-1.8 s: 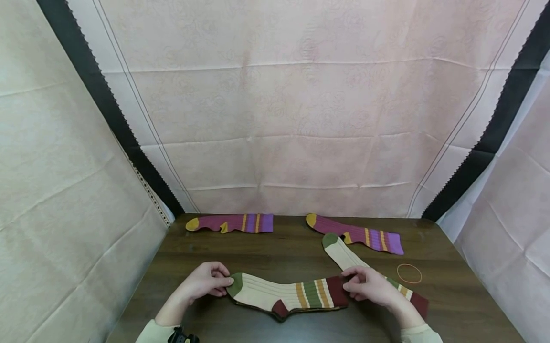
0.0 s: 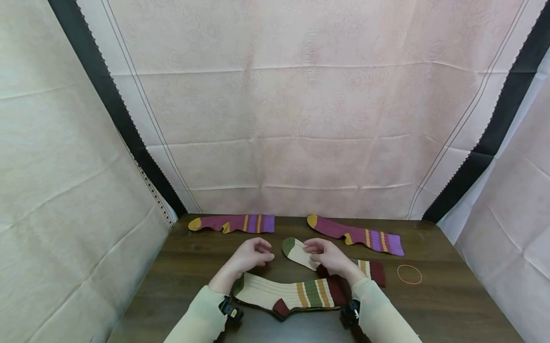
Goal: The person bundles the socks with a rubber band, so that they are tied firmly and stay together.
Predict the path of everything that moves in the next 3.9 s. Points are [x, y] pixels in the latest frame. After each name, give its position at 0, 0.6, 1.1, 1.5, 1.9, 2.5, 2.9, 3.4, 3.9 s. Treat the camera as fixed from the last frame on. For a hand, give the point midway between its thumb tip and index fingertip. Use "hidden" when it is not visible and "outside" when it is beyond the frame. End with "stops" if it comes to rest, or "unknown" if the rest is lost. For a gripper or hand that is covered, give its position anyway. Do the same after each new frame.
cream striped sock with green toe: [331, 265] [322, 261] stops
right hand: [305, 251] [296, 252] [297, 252] [314, 248] [346, 251] [366, 258] [366, 260] [366, 262] [367, 265]

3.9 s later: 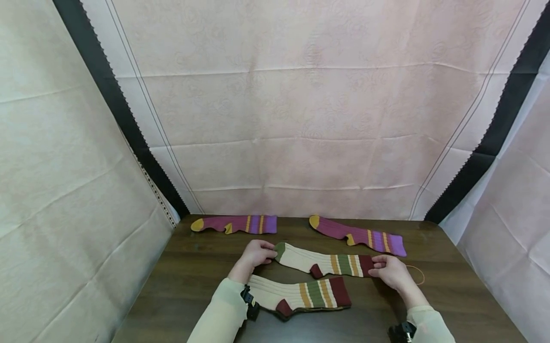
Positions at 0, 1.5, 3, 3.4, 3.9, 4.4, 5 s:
cream striped sock with green toe: [323, 263] [323, 263] [314, 255] [308, 260] [300, 269] [294, 281] [290, 287]
left hand: [274, 252] [274, 251] [264, 239] [255, 244] [247, 250] [239, 259] [234, 265]
right hand: [369, 266] [369, 267] [364, 253] [358, 253] [350, 261] [345, 269] [343, 276]

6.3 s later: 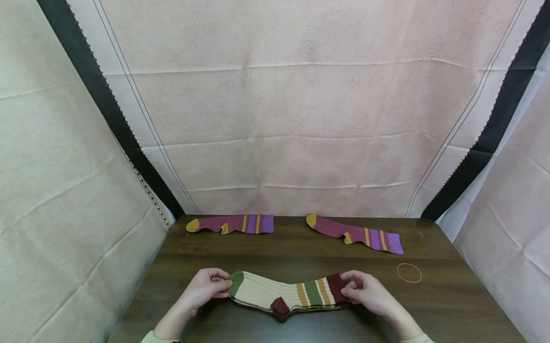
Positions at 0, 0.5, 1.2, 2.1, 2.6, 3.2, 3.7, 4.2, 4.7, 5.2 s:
purple sock with yellow stripes: [231, 223] [231, 223] [231, 223] [231, 223] [231, 223] [235, 227] [248, 240] [260, 248] stops
left hand: [230, 282] [229, 283] [229, 285] [245, 251] [255, 235] [258, 241] [270, 255] [281, 261] [251, 239] [211, 235]
right hand: [338, 287] [339, 288] [340, 289] [340, 269] [337, 264] [327, 261] [313, 256] [314, 257] [314, 250] [306, 244]

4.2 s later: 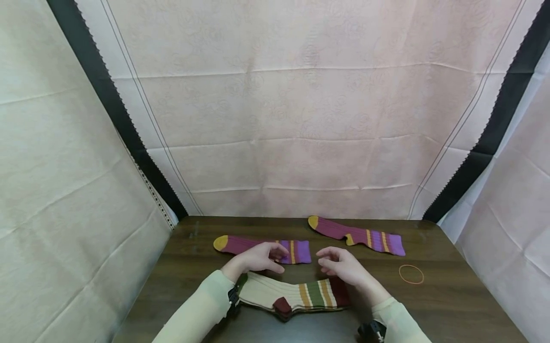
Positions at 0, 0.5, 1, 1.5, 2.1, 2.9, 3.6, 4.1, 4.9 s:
purple sock with yellow stripes: [263, 249] [263, 249] [263, 249] [263, 249] [262, 249] [264, 250] [273, 252] [278, 252] [291, 276]
left hand: [284, 262] [254, 240] [214, 236] [214, 242] [215, 243] [216, 240] [224, 235] [224, 236] [235, 256]
right hand: [316, 258] [316, 251] [308, 245] [303, 247] [304, 250] [307, 246] [317, 242] [328, 246] [346, 266]

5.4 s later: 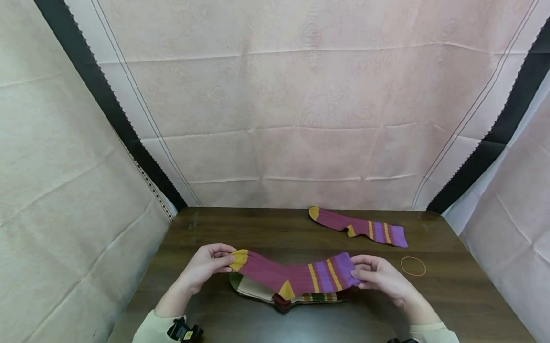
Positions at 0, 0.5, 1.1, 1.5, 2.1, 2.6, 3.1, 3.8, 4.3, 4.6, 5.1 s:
purple sock with yellow stripes: [358, 227] [358, 227] [358, 227] [358, 227] [358, 227] [358, 227] [358, 227] [358, 227] [358, 227] [358, 228] [341, 235]
left hand: [234, 255] [234, 263] [233, 265] [231, 271] [231, 274] [231, 275] [231, 275] [230, 264] [223, 252] [224, 251] [248, 240]
right hand: [349, 268] [345, 272] [342, 276] [341, 278] [343, 284] [344, 283] [345, 283] [343, 246] [337, 224] [336, 227] [325, 241]

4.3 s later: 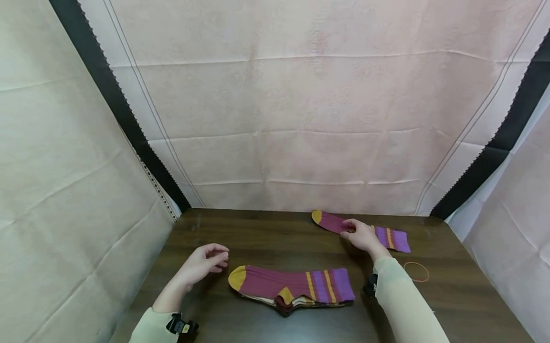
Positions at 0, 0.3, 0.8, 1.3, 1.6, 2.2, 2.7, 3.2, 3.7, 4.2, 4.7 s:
purple sock with yellow stripes: [361, 231] [361, 231] [343, 239] [330, 244] [323, 246] stops
left hand: [226, 253] [227, 251] [251, 241] [267, 236] [271, 239] [271, 242] stops
right hand: [340, 228] [339, 230] [327, 244] [318, 253] [313, 253] [351, 227] [358, 237] stops

